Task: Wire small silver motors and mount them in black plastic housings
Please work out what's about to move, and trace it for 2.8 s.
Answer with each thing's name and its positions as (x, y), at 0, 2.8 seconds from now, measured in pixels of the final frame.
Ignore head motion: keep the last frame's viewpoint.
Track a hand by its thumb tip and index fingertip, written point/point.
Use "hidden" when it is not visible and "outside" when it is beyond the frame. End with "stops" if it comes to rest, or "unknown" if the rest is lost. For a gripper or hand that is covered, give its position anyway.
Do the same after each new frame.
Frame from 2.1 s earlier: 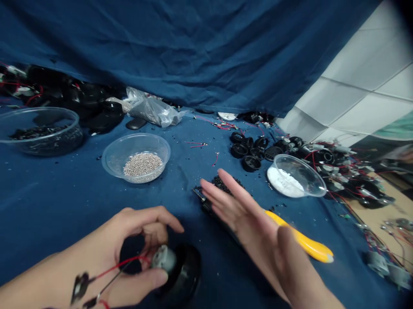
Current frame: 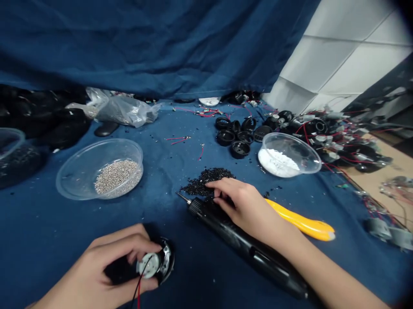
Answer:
round black plastic housing: (161, 261) (102, 243)
left hand: (154, 273)/(160, 262) (98, 244)/(109, 242)
right hand: (218, 196)/(205, 187) (190, 186)/(187, 174)

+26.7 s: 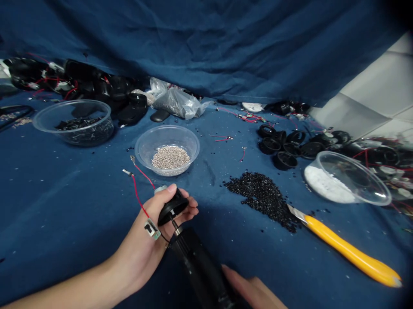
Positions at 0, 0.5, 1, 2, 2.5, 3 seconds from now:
small silver motor with wires: (161, 191) (171, 187) hidden outside outside (1, 248)
round black plastic housing: (172, 208) (175, 203) (141, 208) (39, 225) (50, 218) (50, 218)
black electric screwdriver: hidden hidden (279, 275) (279, 255) (291, 265) (291, 265)
left hand: (180, 185)/(188, 196) (189, 191)/(194, 194) (143, 175)/(173, 193) (57, 218)/(37, 212) unknown

